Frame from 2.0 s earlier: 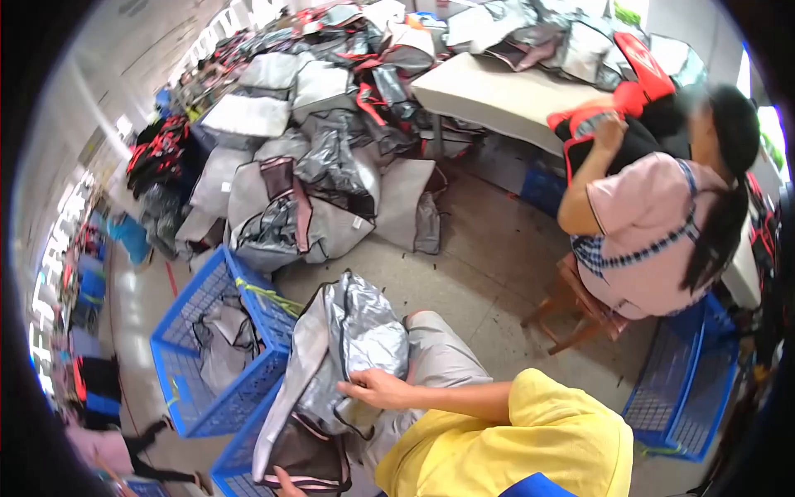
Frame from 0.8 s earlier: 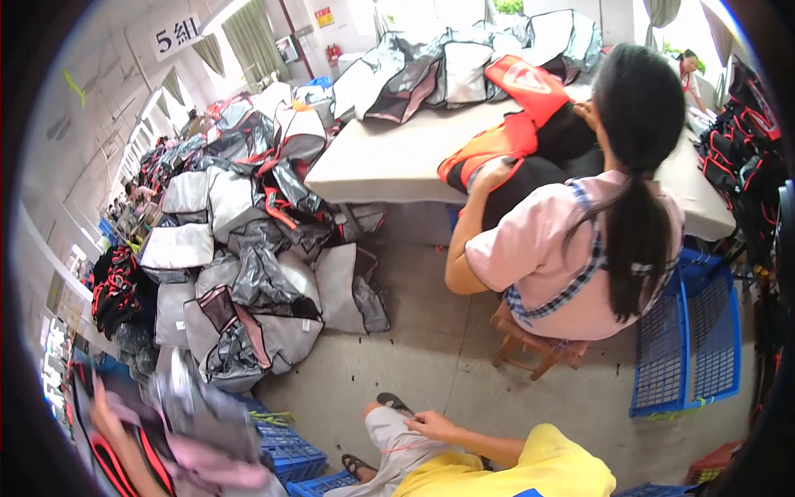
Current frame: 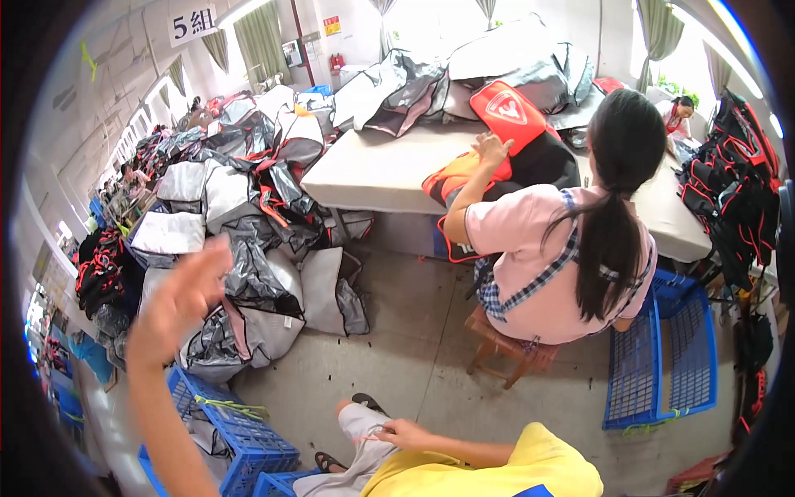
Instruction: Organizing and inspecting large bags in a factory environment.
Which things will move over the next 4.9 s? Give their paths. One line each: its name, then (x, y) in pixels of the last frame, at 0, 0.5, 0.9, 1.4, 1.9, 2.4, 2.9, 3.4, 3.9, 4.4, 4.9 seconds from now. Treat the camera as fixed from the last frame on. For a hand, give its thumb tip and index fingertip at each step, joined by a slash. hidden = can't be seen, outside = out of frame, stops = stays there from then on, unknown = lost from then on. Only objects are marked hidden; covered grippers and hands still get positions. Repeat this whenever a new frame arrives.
silver and white inside-out bag: (209, 450) (209, 450) (209, 450) (209, 450) (209, 450) (221, 458) (164, 450) (228, 474) (296, 477) (273, 457) (258, 444)
black thread snips on orange cord: (388, 430) (365, 445) (368, 443) (375, 431) (382, 419) (380, 419) (378, 419) (317, 416) (310, 421) (303, 426) (287, 446)
left hand: (199, 300)/(219, 254) (314, 488)/(320, 486) (313, 492)/(321, 490) (319, 486)/(327, 486) (225, 463)/(228, 465) (244, 462)/(244, 467) (132, 465)/(136, 468) unknown
right hand: (375, 433)/(384, 436) (356, 451)/(360, 447) (359, 451)/(365, 446) (379, 430)/(388, 430) (372, 419)/(383, 421) (372, 422)/(381, 422) (368, 419)/(380, 420) (323, 407)/(315, 416) (348, 425)/(346, 431) (293, 431)/(308, 437) (272, 447)/(284, 448)

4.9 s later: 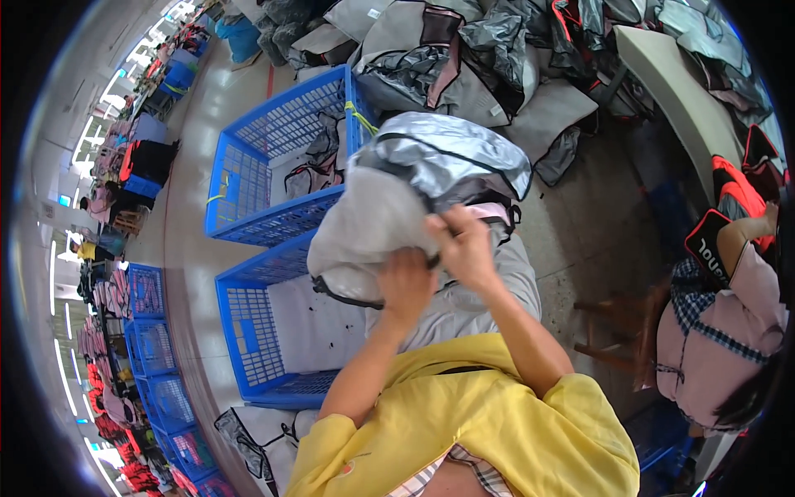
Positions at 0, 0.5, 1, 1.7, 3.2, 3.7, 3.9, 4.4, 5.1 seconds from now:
silver and white inside-out bag: (416, 199) (373, 186) (343, 249) (338, 246) (212, 178) (301, 227) (288, 228) (304, 222) (304, 232)
black thread snips on orange cord: (450, 229) (546, 255) (539, 239) (495, 263) (499, 238) (440, 204) (439, 194) (444, 194) (459, 217)
left hand: (432, 269)/(419, 263) (260, 214)/(263, 182) (207, 295)/(202, 275) (324, 275)/(311, 276) (167, 237)/(158, 228) (309, 332)/(307, 328) (256, 320)/(251, 320) (264, 261)/(272, 268) (244, 265)/(240, 271)
right hand: (434, 216)/(441, 227) (535, 240)/(515, 243) (540, 230)/(525, 228) (480, 252)/(468, 262) (489, 230)/(473, 238) (423, 203)/(429, 206) (422, 191)/(434, 204) (429, 192)/(444, 206) (445, 211)/(446, 224)

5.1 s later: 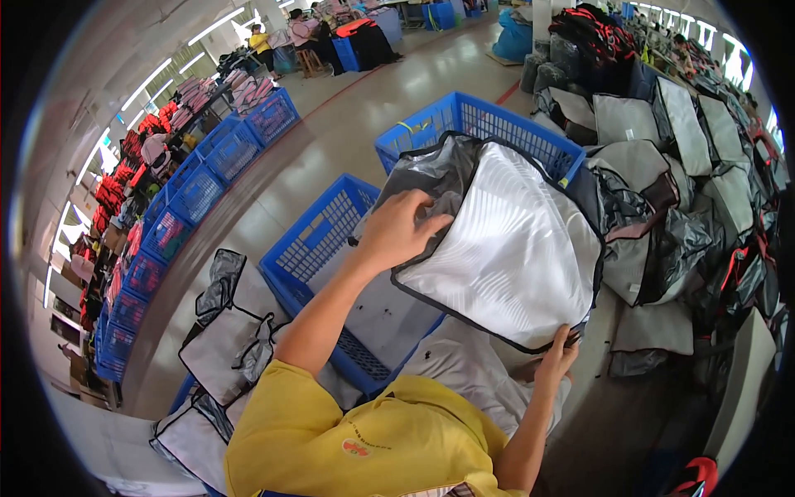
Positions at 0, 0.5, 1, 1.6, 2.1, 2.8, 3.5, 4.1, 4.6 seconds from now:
silver and white inside-out bag: (497, 242) (499, 250) (485, 256) (483, 259) (488, 264) (475, 272) (473, 273) (494, 275) (486, 277)
black thread snips on orange cord: (571, 339) (555, 356) (549, 358) (531, 364) (554, 367) (557, 341) (560, 339) (562, 360) (551, 368)
left hand: (439, 212)/(427, 210) (458, 173)/(446, 186) (443, 173)/(437, 184) (404, 163)/(400, 166) (394, 177)/(382, 190) (369, 227)/(366, 237) (381, 237)/(379, 244) (429, 219)/(423, 223) (384, 284)/(383, 296)
right hand: (569, 327)/(558, 334) (550, 345)/(540, 356) (544, 347)/(536, 362) (519, 355)/(513, 362) (546, 351)/(541, 354) (557, 328)/(559, 325) (558, 326)/(559, 324) (559, 346)/(563, 345) (552, 356)/(548, 360)

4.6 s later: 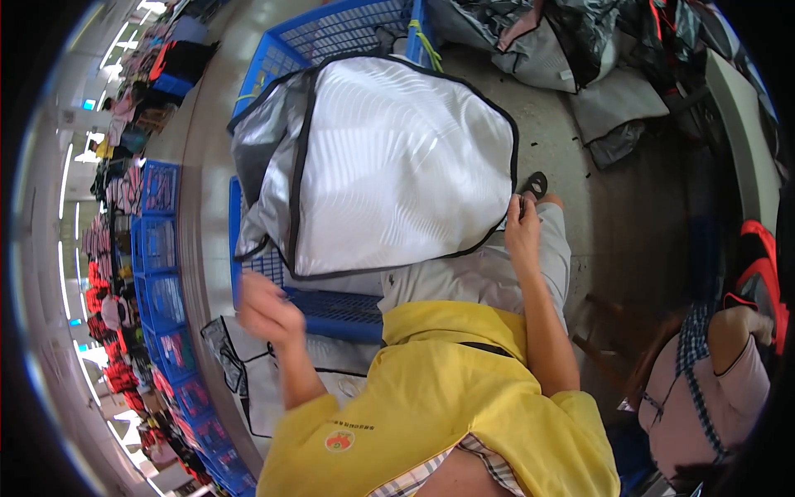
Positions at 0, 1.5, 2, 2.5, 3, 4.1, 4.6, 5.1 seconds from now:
silver and white inside-out bag: (385, 168) (389, 225) (393, 222) (393, 221) (388, 223) (383, 227) stops
black thread snips on orange cord: (522, 207) (587, 203) (529, 176) (502, 194) (495, 183) (514, 246) (502, 251) (501, 248)
left hand: (265, 281)/(279, 287) (483, 230)/(464, 192) (481, 228)/(462, 188) (475, 166)/(476, 188) (471, 167)/(477, 186) (490, 241)/(487, 236) (485, 236)/(484, 236) (479, 229)/(478, 229)
right hand: (513, 196)/(514, 200) (568, 196)/(566, 208) (519, 183)/(520, 189) (503, 198)/(503, 191) (495, 186)/(500, 179) (513, 256)/(524, 243) (501, 260)/(512, 253) (499, 258)/(511, 253)

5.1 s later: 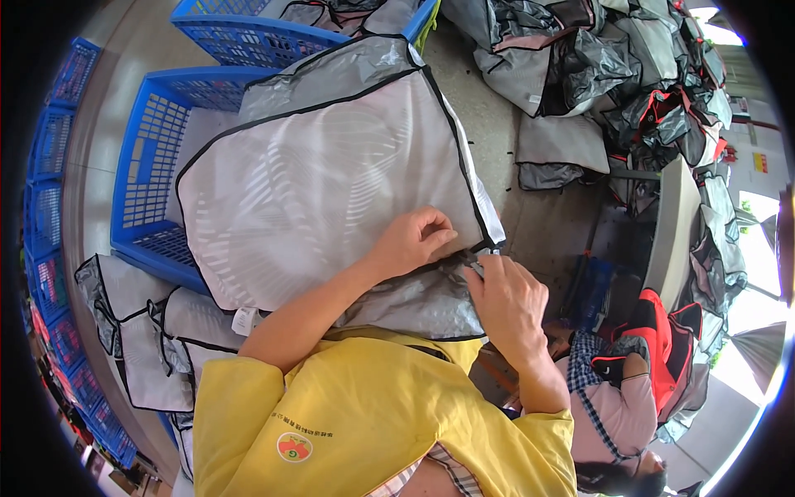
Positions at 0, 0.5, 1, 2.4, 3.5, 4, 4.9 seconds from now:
silver and white inside-out bag: (338, 199) (326, 214) (338, 198) (292, 182) (294, 180) (295, 178) (307, 182)
black thread snips on orange cord: (476, 266) (525, 171) (494, 159) (239, 227) (230, 223) (230, 221) (472, 136)
left hand: (452, 236)/(445, 234) (467, 244)/(462, 239) (196, 287)/(186, 288) (259, 258)/(247, 246) (244, 247)/(250, 248) (244, 263)/(223, 259) (240, 245)/(242, 241)
right hand: (470, 275)/(486, 274) (497, 164)/(516, 150) (478, 158)/(496, 148) (240, 238)/(232, 223) (234, 235)/(241, 226) (236, 234)/(242, 226) (454, 135)/(465, 137)

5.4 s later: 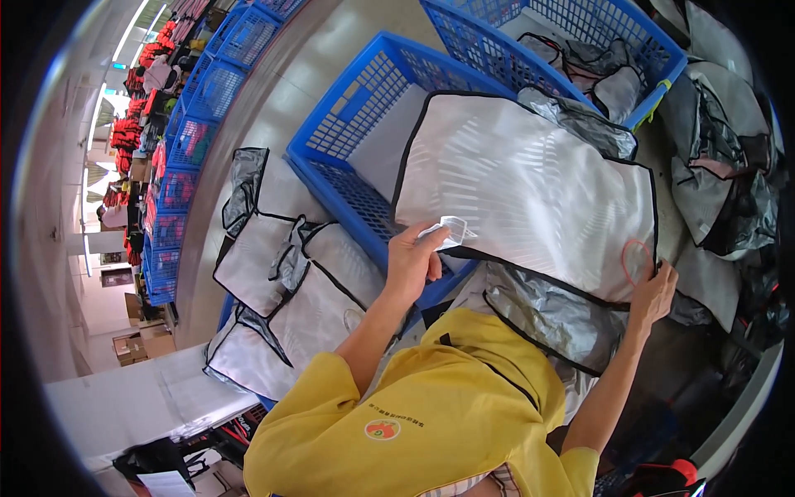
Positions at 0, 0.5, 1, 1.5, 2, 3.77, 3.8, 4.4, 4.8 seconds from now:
black thread snips on orange cord: (657, 270) (651, 280) (650, 282) (649, 281) (648, 282) (643, 290) (643, 288) (637, 295) (633, 325)
left hand: (445, 230)/(447, 226) (449, 230)/(451, 229) (445, 229)/(447, 231) (441, 228)/(444, 227) (450, 231)/(453, 227) (409, 182)/(414, 179) (418, 169)/(423, 166) (543, 129)/(524, 124) (567, 156)/(540, 149)
right hand: (652, 260)/(663, 261) (646, 268)/(649, 274) (645, 268)/(648, 275) (645, 269)/(647, 275) (644, 270)/(646, 276) (640, 274)/(641, 280) (640, 276)/(642, 282) (634, 284)/(632, 291) (630, 314)/(626, 321)

